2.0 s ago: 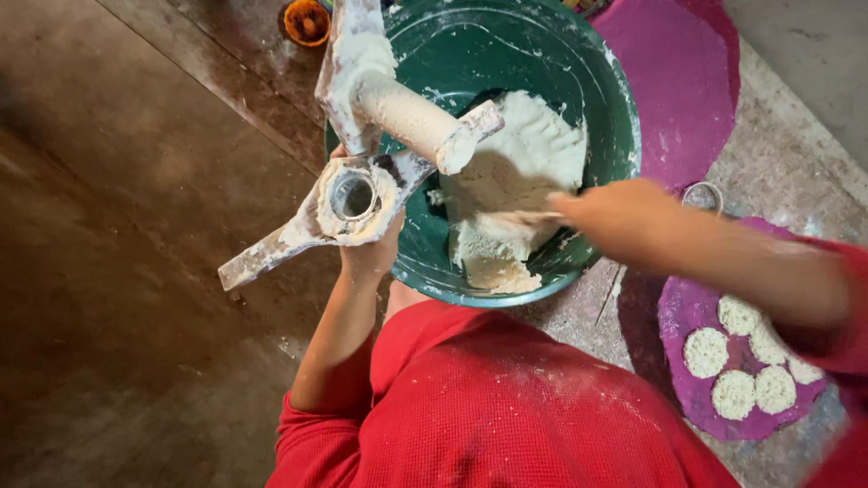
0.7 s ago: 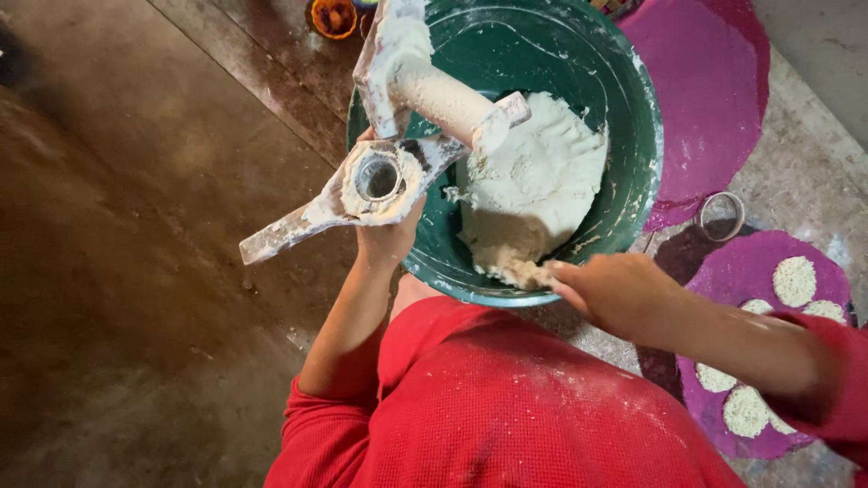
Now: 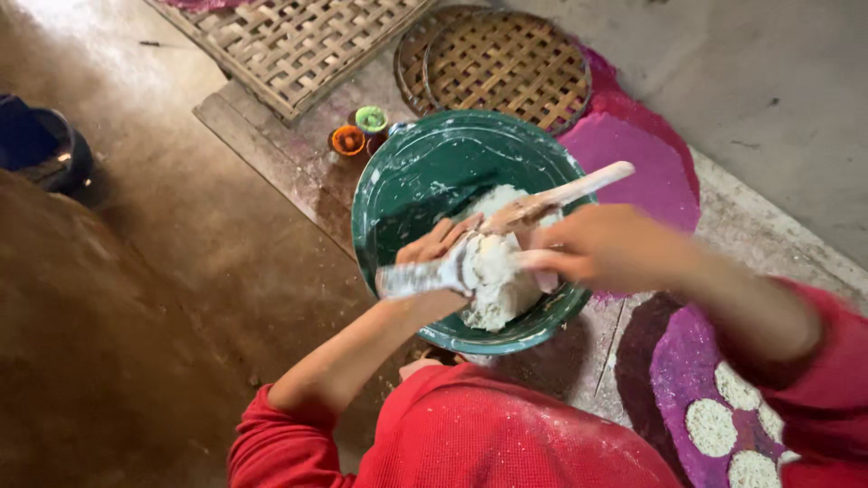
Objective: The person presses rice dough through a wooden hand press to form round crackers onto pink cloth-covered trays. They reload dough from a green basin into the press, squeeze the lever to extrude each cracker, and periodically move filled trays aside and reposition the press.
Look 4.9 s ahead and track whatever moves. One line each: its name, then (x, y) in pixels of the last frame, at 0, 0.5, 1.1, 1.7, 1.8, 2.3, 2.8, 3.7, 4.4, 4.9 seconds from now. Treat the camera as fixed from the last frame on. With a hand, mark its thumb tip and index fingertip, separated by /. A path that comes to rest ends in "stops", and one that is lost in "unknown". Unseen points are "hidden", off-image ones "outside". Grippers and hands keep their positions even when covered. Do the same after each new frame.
wooden hand press with brass barrel: (486, 251) (444, 212) (441, 186) (464, 247) (447, 229) (443, 228) (419, 175) (753, 416) outside outside
flat wooden spatula: (522, 259) (487, 208) (489, 239) (493, 274) (501, 256) (482, 252) (480, 225) (498, 247) stops
white ring mold: (685, 280) (685, 280) (685, 280) (685, 280) (685, 280) (685, 280) (685, 280) (685, 280) (685, 280) (719, 231)
left hand: (480, 275)/(480, 231) (461, 234)/(445, 200) (456, 208)/(438, 156) (483, 278)/(481, 243) (466, 263)/(458, 240) (459, 250)/(450, 208) (443, 201)/(409, 147) (680, 434)/(681, 403) (790, 382)/(840, 344) (695, 222)/(687, 208)
right hand: (528, 271)/(546, 274) (555, 257)/(531, 226) (509, 268)/(502, 241) (530, 288)/(518, 275) (575, 275)/(555, 261) (531, 271)/(527, 266) (516, 257)/(502, 226) outside outside outside

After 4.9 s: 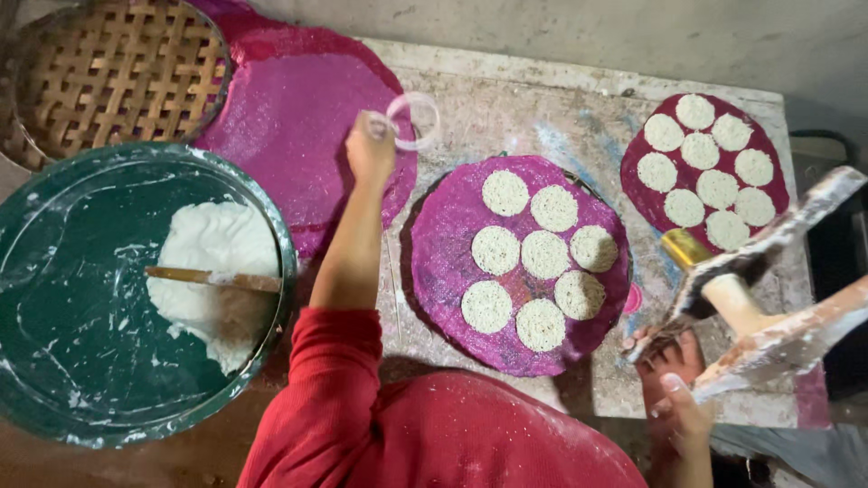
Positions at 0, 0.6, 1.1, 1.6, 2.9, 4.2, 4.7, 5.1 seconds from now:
wooden hand press with brass barrel: (735, 298) (685, 259) (660, 270) (510, 280) (475, 221) (571, 236) (640, 248) (617, 242)
white ring mold: (412, 121) (430, 221) (448, 265) (443, 269) (443, 269) (450, 267) (455, 221) (459, 211)
left hand: (399, 120)/(385, 111) (415, 237)/(418, 238) (437, 285)/(446, 275) (404, 225)/(445, 182) (378, 148)/(399, 153) (454, 301)/(448, 223) (457, 259)/(442, 180) (474, 211)/(442, 155)
right hand: (667, 378)/(671, 318) (641, 354)/(631, 286) (615, 364)/(607, 302) (624, 314)/(573, 321) (535, 261)/(529, 285) (619, 303)/(561, 245) (673, 318)/(606, 263) (649, 297)/(589, 280)

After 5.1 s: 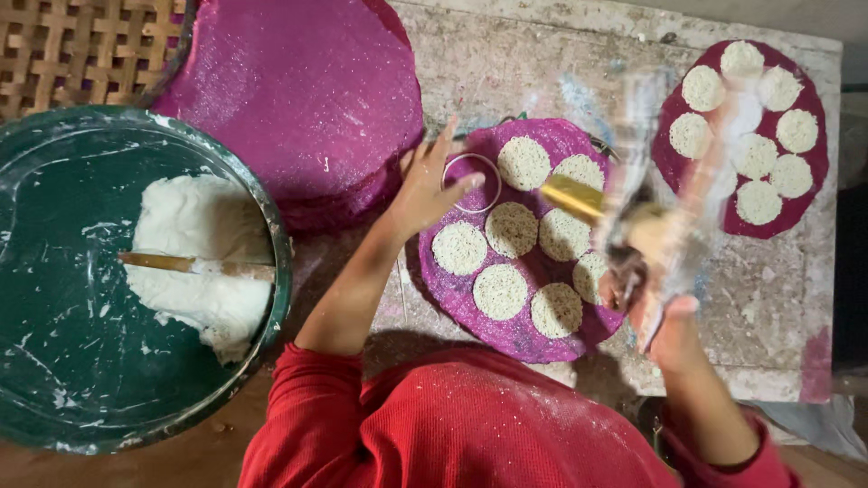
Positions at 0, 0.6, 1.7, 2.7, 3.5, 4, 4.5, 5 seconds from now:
wooden hand press with brass barrel: (651, 228) (487, 150) (508, 136) (618, 137) (645, 147) (295, 145) (308, 141) (308, 141)
white ring mold: (471, 183) (472, 186) (472, 186) (469, 183) (391, 215) (356, 302) stops
left hand: (487, 182)/(451, 114) (354, 64)/(393, 78) (400, 53)/(429, 69) (451, 181)/(446, 130) (393, 256)/(357, 177) (364, 314)/(339, 273) (386, 271)/(369, 233) (405, 258)/(394, 224)
right hand: (684, 293)/(613, 266) (545, 169)/(550, 204) (560, 153)/(566, 182) (649, 196)/(597, 201) (620, 222)/(596, 226) (320, 188)/(317, 163) (453, 200)/(441, 193) (543, 144)/(578, 98)

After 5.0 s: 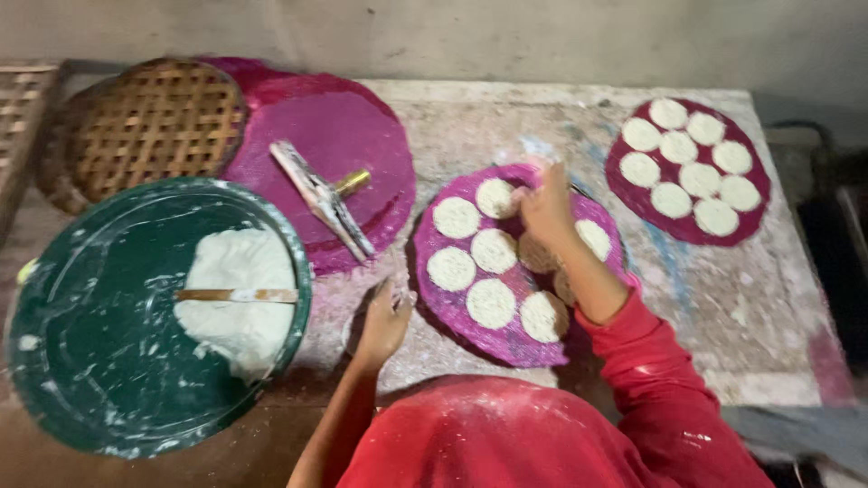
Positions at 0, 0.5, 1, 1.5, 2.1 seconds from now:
bright pink cloth with round crackers: (515, 264) (517, 264) (600, 246) (770, 294) (764, 301)
left hand: (410, 294)/(399, 266) (415, 253)/(411, 237) (475, 200)/(467, 191) (673, 205)/(670, 191) (386, 274)/(371, 267)
right hand: (512, 183)/(530, 143) (594, 210)/(600, 208) (684, 200)/(686, 199) outside (508, 314)/(494, 279)

